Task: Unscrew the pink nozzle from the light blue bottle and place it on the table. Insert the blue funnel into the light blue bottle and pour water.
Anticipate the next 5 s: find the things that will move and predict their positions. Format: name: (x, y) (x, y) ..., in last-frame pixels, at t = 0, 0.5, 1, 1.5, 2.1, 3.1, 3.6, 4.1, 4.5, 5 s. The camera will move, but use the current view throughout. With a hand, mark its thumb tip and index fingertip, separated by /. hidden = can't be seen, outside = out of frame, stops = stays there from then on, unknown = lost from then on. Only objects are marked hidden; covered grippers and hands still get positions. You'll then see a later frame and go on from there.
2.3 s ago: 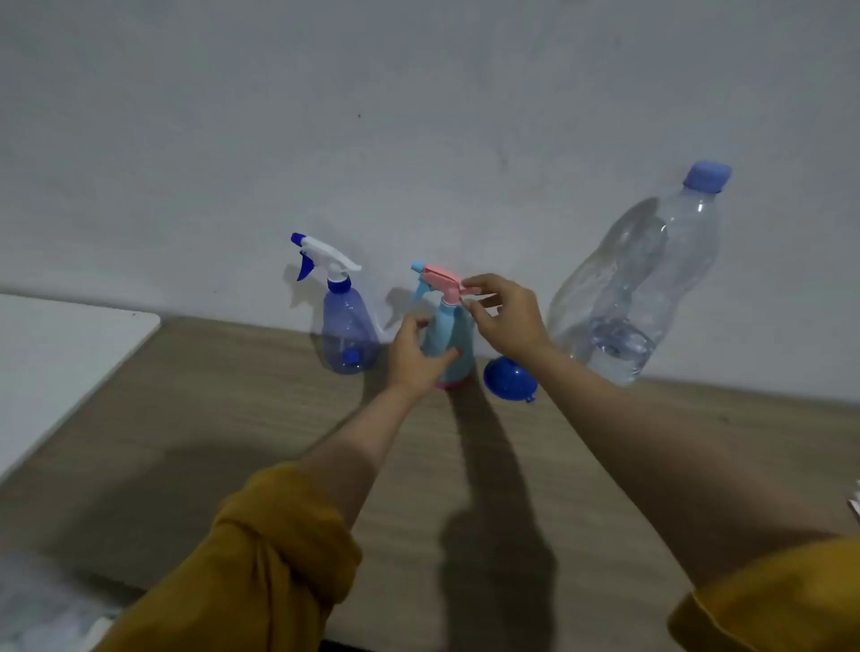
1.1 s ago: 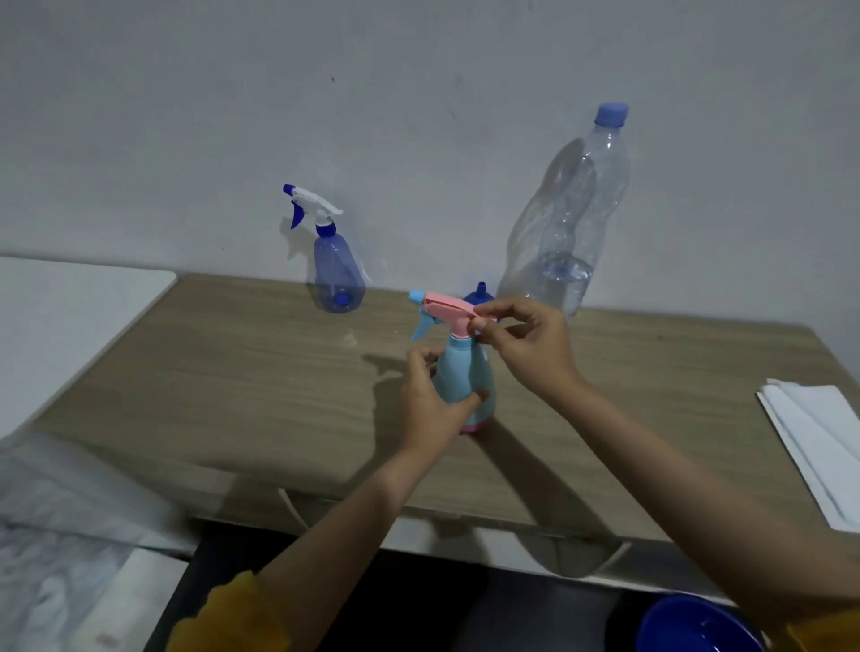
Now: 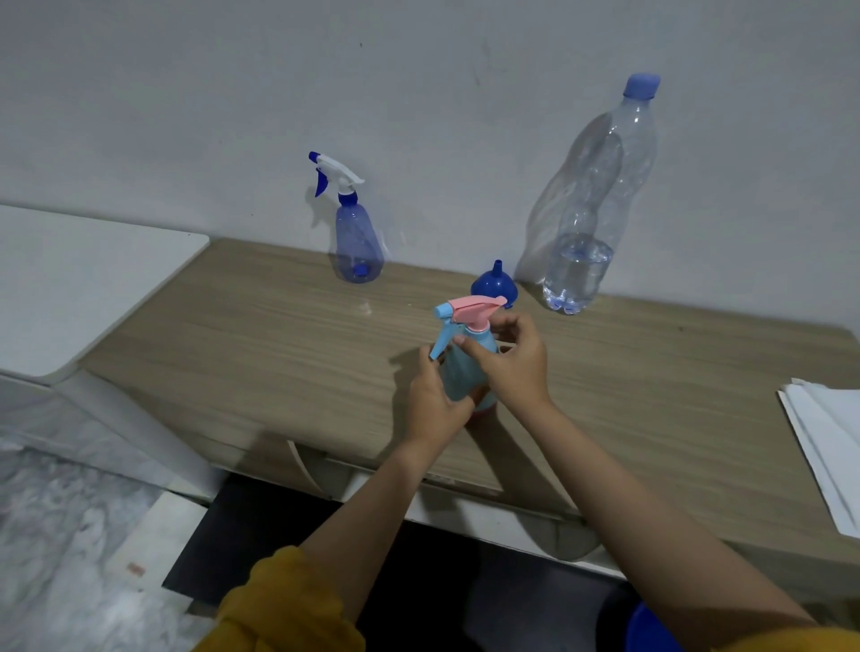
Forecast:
pink spray nozzle: (469, 313) (475, 316) (474, 315) (471, 317) (524, 249) (543, 352) (537, 367) stops
blue funnel: (494, 285) (494, 285) (494, 285) (494, 285) (494, 285) (494, 285) (494, 285) (487, 285) (492, 270) (509, 269)
right hand: (457, 337)/(487, 320) (464, 344)/(478, 323) (462, 344)/(470, 326) (468, 342)/(479, 311) (507, 272)/(525, 254) (556, 363)/(570, 370) (519, 326)/(536, 300) (483, 306)/(486, 257) (484, 285)/(489, 232) (510, 298)/(536, 260)

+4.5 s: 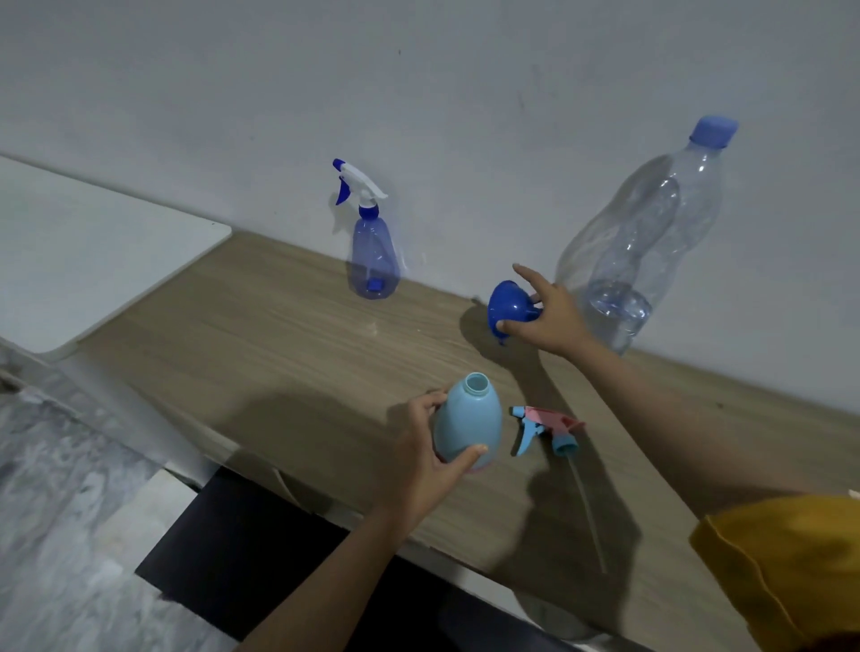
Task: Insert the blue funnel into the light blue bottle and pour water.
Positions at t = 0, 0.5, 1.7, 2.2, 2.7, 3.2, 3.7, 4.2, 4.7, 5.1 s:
blue funnel: (511, 309) (523, 324) (484, 358) (481, 359) (476, 354) stops
large clear water bottle: (653, 242) (653, 242) (653, 242) (653, 242) (653, 242) (656, 258) (707, 272) (758, 434) (755, 438) (748, 441)
blue bottle cap: (714, 132) (714, 132) (714, 132) (714, 132) (714, 132) (717, 138) (808, 125) outside outside outside
left hand: (482, 451)/(447, 399) (485, 452)/(447, 398) (482, 442)/(436, 383) (509, 395)/(464, 325) (627, 268)/(573, 189) (692, 254)/(640, 199) (746, 262)/(683, 204) (811, 417)/(737, 332) (807, 433)/(748, 351) (803, 436)/(735, 350)
right hand: (499, 326)/(513, 268) (519, 358)/(556, 318) (478, 408)/(516, 347) (596, 305)/(614, 268) (701, 168)/(735, 127) (693, 152)/(713, 126) (769, 143)/(800, 111) (855, 257)/outside outside outside

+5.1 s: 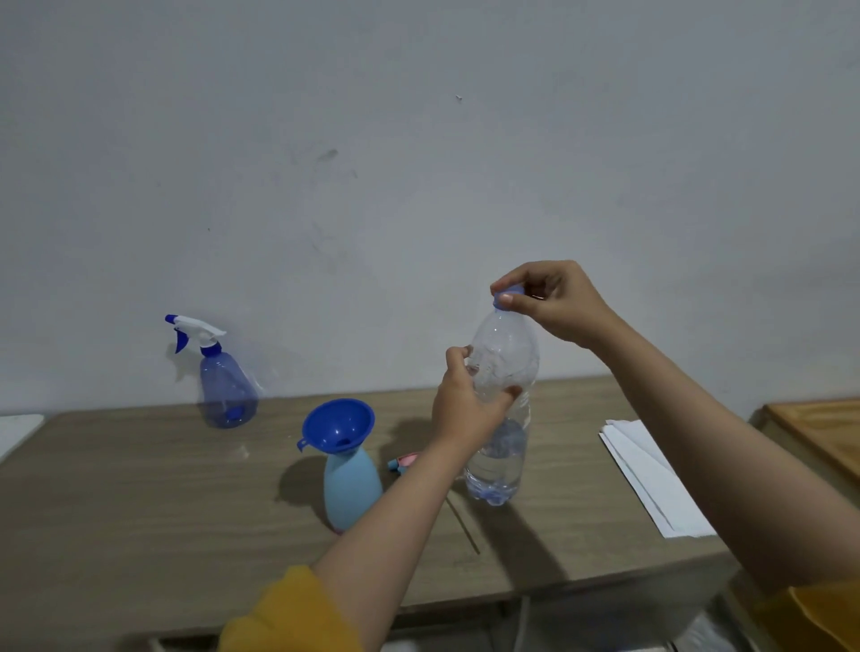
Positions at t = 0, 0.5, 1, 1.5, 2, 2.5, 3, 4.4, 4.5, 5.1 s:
large clear water bottle: (501, 401) (503, 401) (501, 400) (501, 400) (502, 396) (504, 393) (464, 393) (520, 466) (523, 464) (528, 459)
blue bottle cap: (508, 294) (513, 291) (511, 289) (567, 338) (568, 500) stops
left hand: (522, 386)/(476, 353) (523, 383)/(478, 350) (520, 383)/(476, 348) (520, 387)/(477, 350) (522, 389)/(475, 350) (469, 379)/(411, 329) (378, 427)/(317, 386) (354, 447)/(322, 410) stops
right hand: (498, 299)/(495, 291) (490, 299)/(508, 277) (492, 295)/(497, 262) (554, 334)/(562, 332) (555, 502)/(572, 484) (485, 381)/(545, 319) (432, 376)/(450, 297) (424, 458)/(360, 398) stops

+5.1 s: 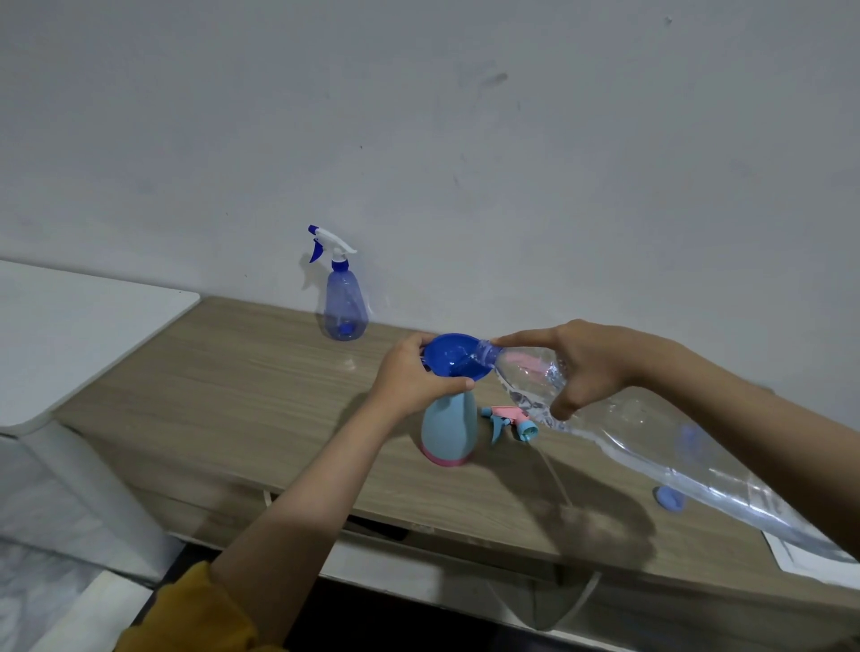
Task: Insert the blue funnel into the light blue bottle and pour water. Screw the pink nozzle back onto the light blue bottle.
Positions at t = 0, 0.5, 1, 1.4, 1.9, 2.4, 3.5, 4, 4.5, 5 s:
light blue bottle: (449, 426) (449, 426) (449, 426) (449, 426) (453, 425) (452, 424) (427, 416) stops
pink spray nozzle: (509, 418) (509, 418) (509, 418) (509, 418) (509, 418) (509, 418) (509, 418) (504, 413) (496, 410) (495, 259)
blue funnel: (456, 356) (459, 358) (458, 357) (459, 359) (455, 359) (448, 350) (488, 476) stops
large clear water bottle: (658, 441) (645, 439) (630, 361) (634, 366) (635, 355) stops
left hand: (473, 382)/(445, 338) (475, 383)/(448, 341) (477, 381)/(439, 333) (474, 383)/(441, 338) (471, 400)/(426, 353) (468, 410)/(442, 381) (443, 411)/(420, 386) stops
right hand: (550, 408)/(489, 335) (548, 399)/(499, 310) (598, 329)/(648, 220) (607, 341)/(704, 270) (526, 349)/(552, 301) (441, 380)/(427, 316) (464, 501)/(501, 461) (510, 419)/(519, 402) (503, 421)/(510, 411) (485, 279)/(506, 254)

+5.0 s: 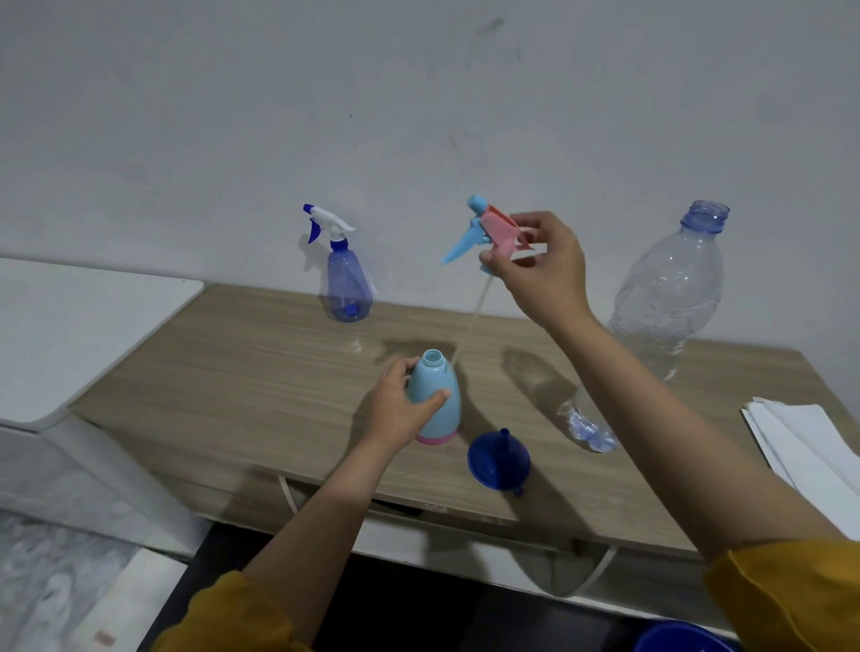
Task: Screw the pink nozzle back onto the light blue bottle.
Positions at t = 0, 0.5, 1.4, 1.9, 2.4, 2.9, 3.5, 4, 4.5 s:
pink spray nozzle: (497, 230) (437, 287) (431, 333) (420, 329) (436, 328) stops
right hand: (488, 252)/(508, 223) (432, 310)/(450, 273) (425, 364)/(433, 351) (414, 363)/(440, 352) (423, 362)/(438, 345) (420, 366)/(433, 347) stops

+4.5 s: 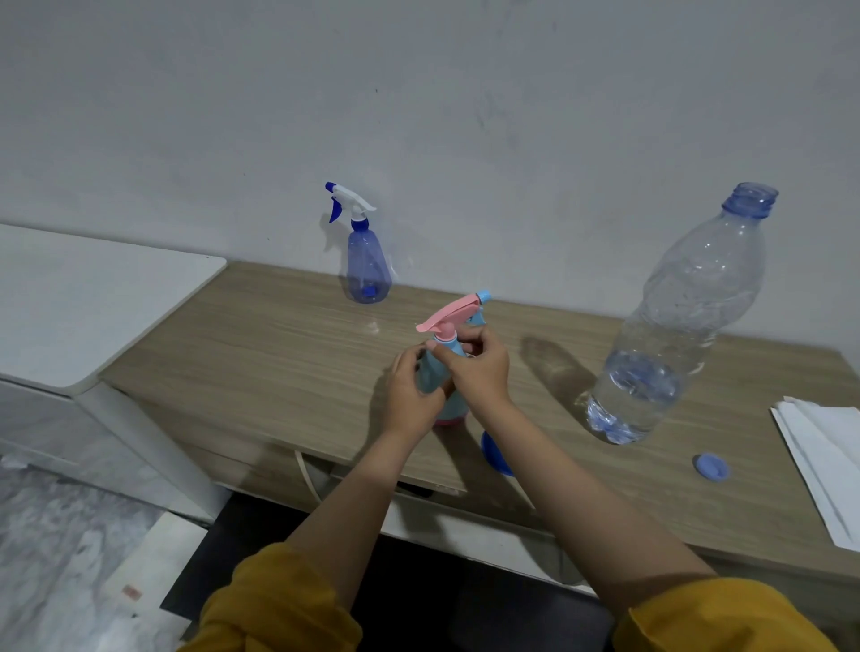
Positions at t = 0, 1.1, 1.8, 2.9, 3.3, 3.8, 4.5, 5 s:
light blue bottle: (442, 383) (440, 382) (435, 380) (374, 456) (423, 466) (371, 497) (338, 350) (349, 300)
pink spray nozzle: (453, 315) (454, 316) (452, 317) (332, 372) (405, 370) (352, 396) (363, 249) (348, 206)
left hand: (455, 382)/(434, 350) (452, 379)/(434, 353) (445, 390)/(435, 352) (276, 379)/(253, 341) (275, 382)/(258, 344) (276, 388)/(260, 347) (347, 369)/(345, 310) (375, 316)/(354, 276)
right hand: (432, 344)/(452, 335) (432, 345)/(451, 333) (423, 343)/(487, 321) (318, 379)/(325, 391) (391, 381)/(400, 391) (340, 404)/(345, 422) (348, 268)/(352, 238) (358, 223)/(369, 206)

